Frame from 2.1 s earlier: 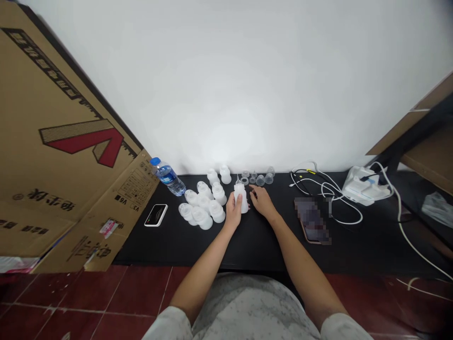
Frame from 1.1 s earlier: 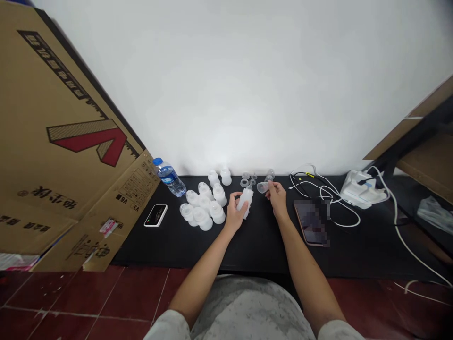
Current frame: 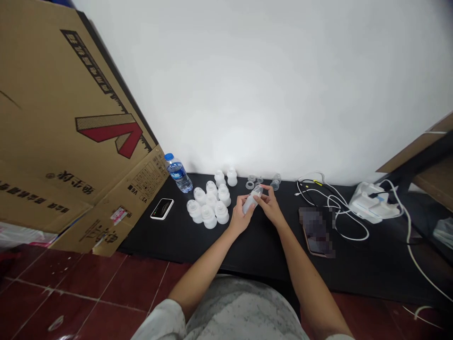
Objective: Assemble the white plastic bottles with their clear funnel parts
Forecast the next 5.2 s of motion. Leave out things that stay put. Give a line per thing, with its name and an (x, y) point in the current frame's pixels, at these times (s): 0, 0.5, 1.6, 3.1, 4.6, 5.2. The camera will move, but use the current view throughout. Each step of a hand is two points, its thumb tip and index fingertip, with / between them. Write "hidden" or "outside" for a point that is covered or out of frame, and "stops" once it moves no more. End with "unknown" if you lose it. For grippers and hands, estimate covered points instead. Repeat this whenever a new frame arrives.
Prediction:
white plastic bottle: (249, 203) (251, 201) (233, 202) stops
clear plastic cap: (258, 191) (258, 189) (233, 195) stops
clear plastic collar ring: (250, 185) (250, 185) (250, 185) hidden (256, 204) (255, 204)
clear funnel nozzle: (258, 185) (258, 185) (258, 185) (260, 192) (265, 201) (260, 202)
right hand: (255, 196)/(259, 187) (254, 195)/(259, 186) (239, 198)/(238, 185) (258, 192)/(259, 192) (264, 201)/(263, 198) (259, 202)/(261, 202)

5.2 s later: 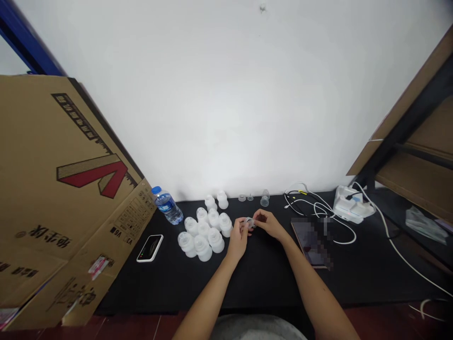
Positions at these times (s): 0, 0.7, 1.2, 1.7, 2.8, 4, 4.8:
white plastic bottle: (222, 199) (222, 199) (222, 199) (222, 199) (222, 199) (272, 214) (261, 238)
clear funnel nozzle: (253, 221) (250, 219) (248, 221) (248, 220) (246, 221) (247, 219) (245, 216)
left hand: (248, 222)/(248, 220) (254, 234)/(251, 219) (249, 227)/(251, 221) (251, 228)/(252, 222) (247, 224)/(248, 222) stops
right hand: (252, 221)/(254, 221) (253, 221)/(250, 219) (253, 223)/(250, 221) (252, 222)/(247, 222) (255, 216)/(246, 212) (270, 198)/(266, 199) (249, 237)/(245, 214)

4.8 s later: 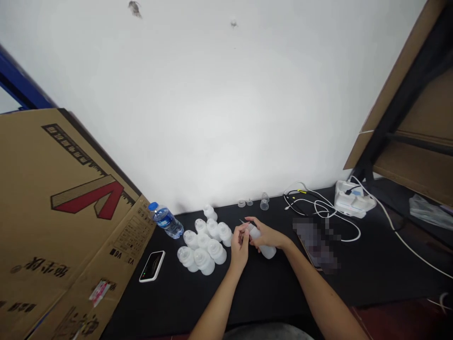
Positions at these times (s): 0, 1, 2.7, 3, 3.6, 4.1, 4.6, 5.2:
white plastic bottle: (263, 244) (261, 245) (251, 228) stops
clear plastic collar ring: (246, 228) (248, 228) (257, 213) stops
clear funnel nozzle: (243, 223) (246, 223) (260, 209) (259, 210) (257, 212) (256, 210) (257, 208) (259, 212)
left hand: (247, 230)/(248, 226) (244, 229)/(250, 226) (241, 227)/(253, 230) (243, 227)/(253, 229) (242, 227)/(250, 235) (240, 226)/(250, 233) (246, 229)/(249, 225) (252, 234)/(247, 225)
right hand: (251, 244)/(245, 220) (246, 240)/(242, 221) (262, 210)/(248, 211) (260, 212)/(250, 209) (256, 215)/(247, 214) (264, 210)/(256, 208) (259, 212)/(255, 204) (257, 213)/(255, 207)

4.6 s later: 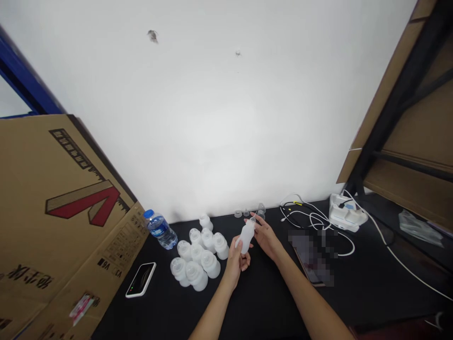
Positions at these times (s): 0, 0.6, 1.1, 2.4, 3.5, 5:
left hand: (243, 240)/(245, 236) (249, 246)/(243, 237) (247, 243)/(242, 235) (247, 244)/(243, 239) (247, 243)/(252, 246) (247, 242)/(252, 248)
right hand: (256, 222)/(252, 214) (254, 224)/(252, 217) (255, 223)/(253, 218) (256, 222)/(253, 215) (251, 228)/(245, 224) (251, 225)/(248, 223)

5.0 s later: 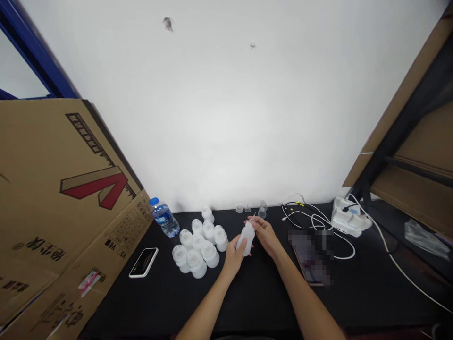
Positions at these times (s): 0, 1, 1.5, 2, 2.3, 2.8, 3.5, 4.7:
white plastic bottle: (246, 240) (246, 239) (249, 240) (246, 240) (246, 241) (248, 242) (265, 224) (220, 254)
clear plastic collar ring: (249, 226) (250, 225) (254, 228) (250, 228) (250, 229) (251, 230) (271, 216) (219, 249)
clear plastic cap: (262, 212) (264, 222) (257, 223) (253, 223) (254, 224) (253, 226) (274, 214) (218, 246)
left hand: (247, 237)/(251, 243) (244, 236)/(248, 240) (248, 238)/(251, 244) (246, 237)/(248, 244) (245, 237)/(248, 246) (246, 241)/(249, 244) (256, 253)/(258, 267) (269, 270)/(267, 267)
right hand: (252, 221)/(249, 219) (266, 213)/(265, 215) (260, 215)/(254, 213) (252, 222)/(254, 219) (250, 224)/(253, 222) (253, 230)/(254, 221) (270, 211)/(266, 218) (245, 246)/(238, 238)

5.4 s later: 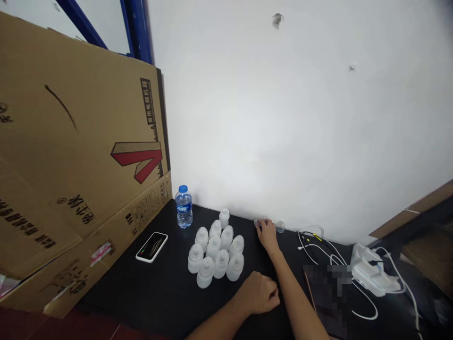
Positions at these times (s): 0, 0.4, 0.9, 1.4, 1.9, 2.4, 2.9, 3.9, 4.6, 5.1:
clear plastic collar ring: (257, 223) (261, 239) (251, 247) (262, 255) (268, 258) (265, 255) (262, 254) (264, 253) (260, 254) (267, 265)
clear funnel nozzle: (265, 223) (268, 238) (264, 238) (271, 242) (275, 241) (266, 250) (262, 252) (262, 250) (259, 252) (268, 262)
left hand: (275, 297)/(274, 299) (272, 281)/(272, 289) (262, 266)/(269, 255) (261, 265)/(268, 250) (266, 255)/(264, 257) (260, 250)/(257, 248) (270, 266)/(264, 249) (267, 256)/(264, 248) (262, 253)/(264, 252) (265, 267)/(271, 264)
right hand: (257, 224)/(257, 224) (262, 244)/(260, 245) (267, 243)/(264, 235) (270, 243)/(272, 246) (278, 242)/(277, 240) (266, 254)/(269, 253) (263, 253)/(260, 250) (263, 251)/(263, 251) (261, 259)/(258, 249) (266, 225)/(264, 233)

